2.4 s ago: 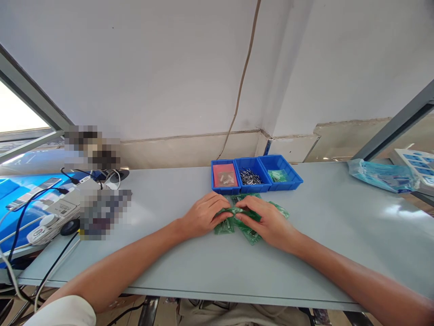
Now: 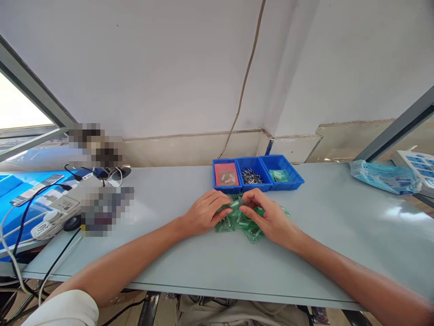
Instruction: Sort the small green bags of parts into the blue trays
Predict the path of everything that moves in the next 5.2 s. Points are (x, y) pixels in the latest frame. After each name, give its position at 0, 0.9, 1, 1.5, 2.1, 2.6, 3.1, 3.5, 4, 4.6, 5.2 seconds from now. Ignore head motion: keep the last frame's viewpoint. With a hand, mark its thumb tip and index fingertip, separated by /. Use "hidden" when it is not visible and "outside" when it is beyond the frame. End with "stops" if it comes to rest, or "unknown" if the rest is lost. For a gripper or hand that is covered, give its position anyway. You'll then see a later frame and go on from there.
left hand: (231, 211)/(233, 207) (230, 210)/(231, 209) (231, 211)/(230, 210) (231, 212)/(229, 208) (231, 211)/(233, 206) (231, 207)/(230, 205) (233, 208)/(232, 203) (235, 204)/(233, 195) (234, 202)/(234, 198) (228, 204)/(235, 193) (234, 206)/(232, 207)
right hand: (242, 206)/(244, 206) (242, 207)/(241, 209) (242, 206)/(241, 209) (246, 201)/(247, 201) (244, 203)/(240, 206) (240, 210)/(237, 207) (242, 206)/(241, 204) (246, 200)/(248, 198) (245, 201)/(241, 199) (248, 200)/(242, 201) (240, 207)/(239, 204)

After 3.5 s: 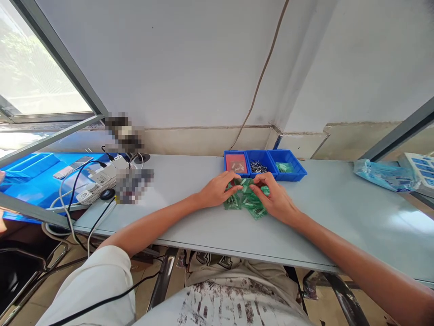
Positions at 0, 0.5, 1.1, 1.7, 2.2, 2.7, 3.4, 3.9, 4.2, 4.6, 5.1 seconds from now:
small green bag of parts: (246, 185) (245, 184) (244, 183) (246, 188) (307, 157) (292, 168) (288, 168) hidden hidden hidden hidden
left hand: (242, 188)/(241, 181) (242, 186)/(242, 184) (237, 188)/(244, 179) (241, 190)/(240, 191) (242, 198)/(242, 197) (243, 201)/(242, 198) (231, 211)/(234, 195) (176, 181)/(165, 170) (175, 180)/(164, 168) (176, 180)/(165, 168) (177, 182)/(171, 172)
right hand: (253, 186)/(254, 184) (251, 186)/(248, 185) (254, 185)/(249, 186) (247, 191)/(246, 189) (313, 157)/(312, 153) (289, 165)/(290, 160) (284, 167)/(282, 167) (278, 169)/(276, 167) stops

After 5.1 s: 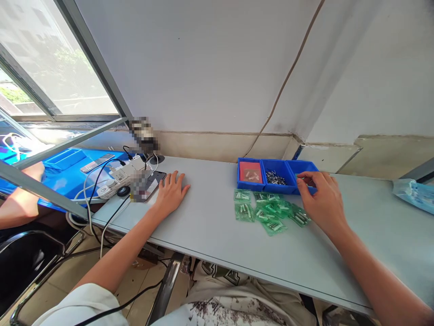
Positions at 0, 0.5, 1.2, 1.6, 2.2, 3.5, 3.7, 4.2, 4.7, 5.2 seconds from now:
left hand: (188, 185)/(182, 175) (187, 186)/(184, 179) (188, 191)/(186, 183) (187, 191)/(176, 179) (187, 192)/(177, 180) (187, 191)/(180, 181) stops
right hand: (299, 181)/(297, 179) (296, 182)/(296, 182) (289, 186)/(289, 187) stops

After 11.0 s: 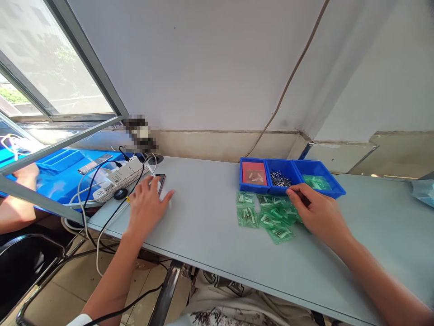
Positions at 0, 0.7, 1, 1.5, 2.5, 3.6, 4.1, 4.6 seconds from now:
left hand: (171, 191)/(160, 179) (158, 197)/(151, 188) (158, 197)/(151, 188) (158, 197)/(151, 187) (155, 205)/(151, 198) stops

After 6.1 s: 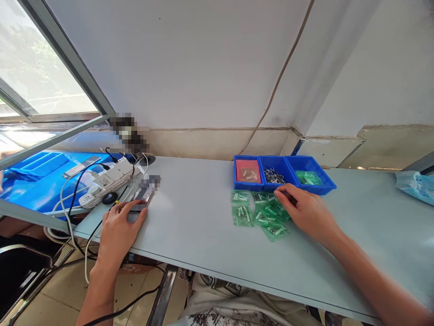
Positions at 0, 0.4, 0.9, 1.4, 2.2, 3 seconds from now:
dark smartphone: (145, 192) (156, 194) (171, 190) stops
left hand: (144, 208)/(140, 201) (156, 209)/(153, 201) (171, 205)/(166, 195) (171, 206)/(167, 195) (171, 206)/(168, 198) (172, 203)/(158, 182)

